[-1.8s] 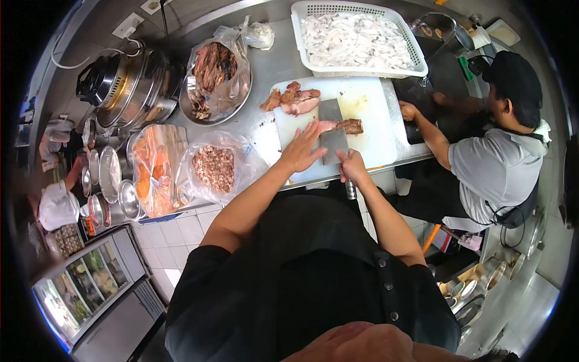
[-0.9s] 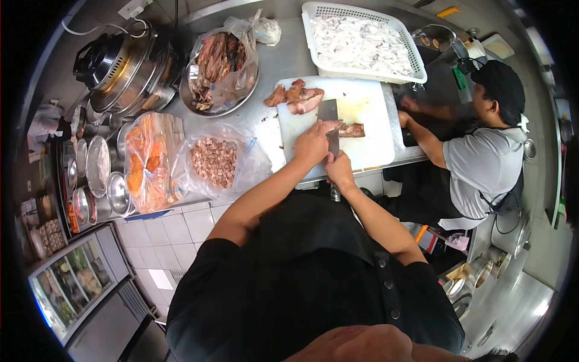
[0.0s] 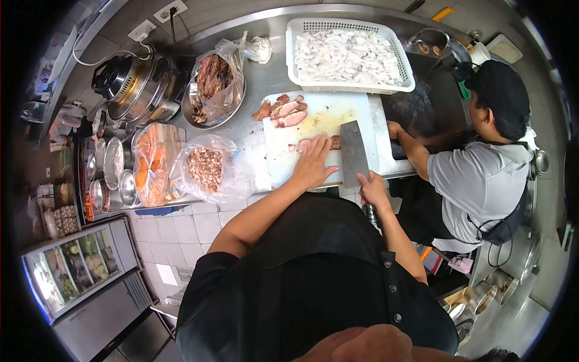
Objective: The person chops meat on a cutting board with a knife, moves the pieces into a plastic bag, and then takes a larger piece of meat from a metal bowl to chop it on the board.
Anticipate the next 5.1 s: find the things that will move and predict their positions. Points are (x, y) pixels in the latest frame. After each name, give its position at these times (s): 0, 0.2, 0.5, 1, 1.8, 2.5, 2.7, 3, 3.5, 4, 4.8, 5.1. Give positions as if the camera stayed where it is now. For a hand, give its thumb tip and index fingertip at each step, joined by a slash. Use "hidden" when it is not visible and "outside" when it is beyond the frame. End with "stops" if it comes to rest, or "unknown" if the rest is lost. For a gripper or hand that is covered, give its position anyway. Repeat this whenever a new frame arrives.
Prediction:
steel cleaver: (355, 157) (357, 161) (351, 146) (346, 141) (341, 154) (331, 156) (330, 159) (324, 150) (323, 154) (314, 143) (366, 159) (371, 166)
chunk of roast meat: (317, 144) (318, 145) (316, 144) hidden hidden (318, 143) (319, 145) (319, 143) (321, 140) (328, 137) (328, 137) (338, 136)
long pink meat slice: hidden hidden hidden hidden hidden (320, 141) (320, 144) (318, 141) (316, 135) (314, 132) (299, 119) (297, 124)
right hand: (359, 172)/(361, 178) (363, 176)/(365, 182) (359, 159)/(362, 166) (353, 154)/(356, 160) (346, 167)/(346, 173) (335, 169)/(335, 176) (335, 170)/(336, 177) (326, 161)/(327, 168) (326, 166)/(328, 176) (315, 158)/(319, 166) (369, 180)/(372, 183) (375, 185)/(377, 187)

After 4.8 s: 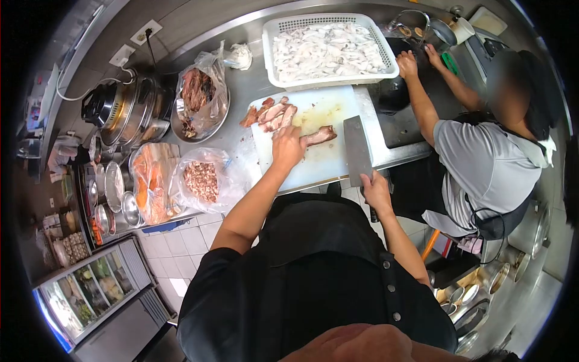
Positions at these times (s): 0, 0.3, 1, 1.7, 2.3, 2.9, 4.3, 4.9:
steel cleaver: (357, 152) (364, 158) (353, 143) (349, 147) (340, 145) (334, 147) (353, 147) (347, 146)
chunk of roast meat: (317, 137) (327, 132) (323, 143) (321, 143) (320, 142) (316, 142) (330, 143) hidden
browned meat slice: hidden hidden hidden hidden (321, 141) (320, 141) (289, 125) (289, 125)
left hand: (304, 136)/(302, 127) (325, 137)/(329, 127) (320, 146)/(324, 133) unknown
right hand: (363, 173)/(366, 175) (370, 177)/(372, 178) (360, 159)/(364, 165) (355, 162)/(357, 168) (345, 157)/(348, 166) (338, 159)/(342, 165) (355, 162)/(358, 168) (352, 160)/(354, 167)

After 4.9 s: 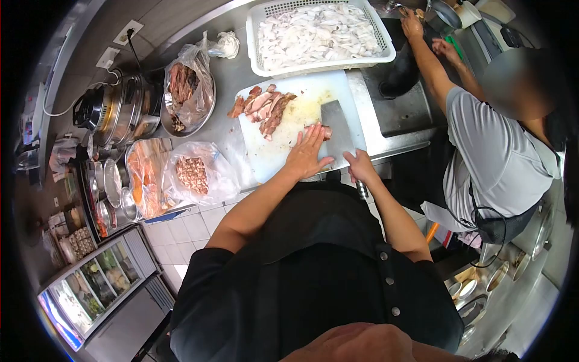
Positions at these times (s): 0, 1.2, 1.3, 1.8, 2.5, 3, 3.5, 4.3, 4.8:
steel cleaver: (338, 135) (351, 132) (350, 134) (324, 122) (317, 121) (316, 118) (318, 125) (339, 117) (344, 130)
chunk of roast meat: hidden (317, 131) (319, 133) (320, 139) (314, 139) (313, 140) (312, 140) (315, 139) (322, 142)
right hand: (343, 151)/(346, 158) (359, 156)/(363, 154) (358, 158)/(362, 156) (344, 140)/(350, 141) (334, 141)/(340, 144) (332, 136)/(339, 139) (331, 140)/(339, 142) (343, 137)/(350, 139) (353, 148)/(359, 152)

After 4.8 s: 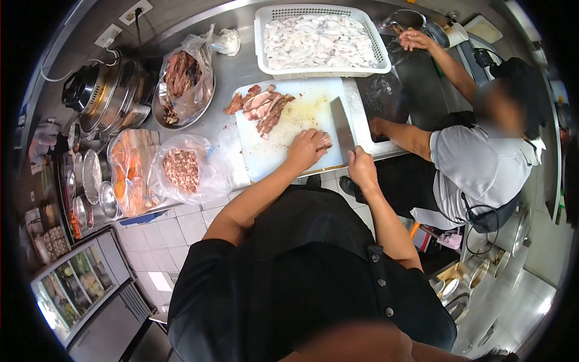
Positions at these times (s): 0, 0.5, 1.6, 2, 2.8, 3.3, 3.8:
steel cleaver: (343, 131) (321, 116) (316, 113) (313, 123) (309, 121) stops
chunk of roast meat: (323, 141) (320, 141) (316, 141) (312, 142) (311, 139) (307, 143) (305, 144)
left hand: (322, 148)/(323, 133) (315, 147)/(316, 138) (314, 147)/(315, 138) (309, 149)/(312, 140) (306, 146)/(307, 141) (305, 143)/(304, 142) (290, 141)/(289, 140)
right hand: (351, 149)/(355, 153) (334, 134)/(339, 137) (324, 132)/(331, 135) (324, 143)/(330, 147) (319, 143)/(325, 145) (320, 137)/(325, 137) (320, 137)/(326, 140)

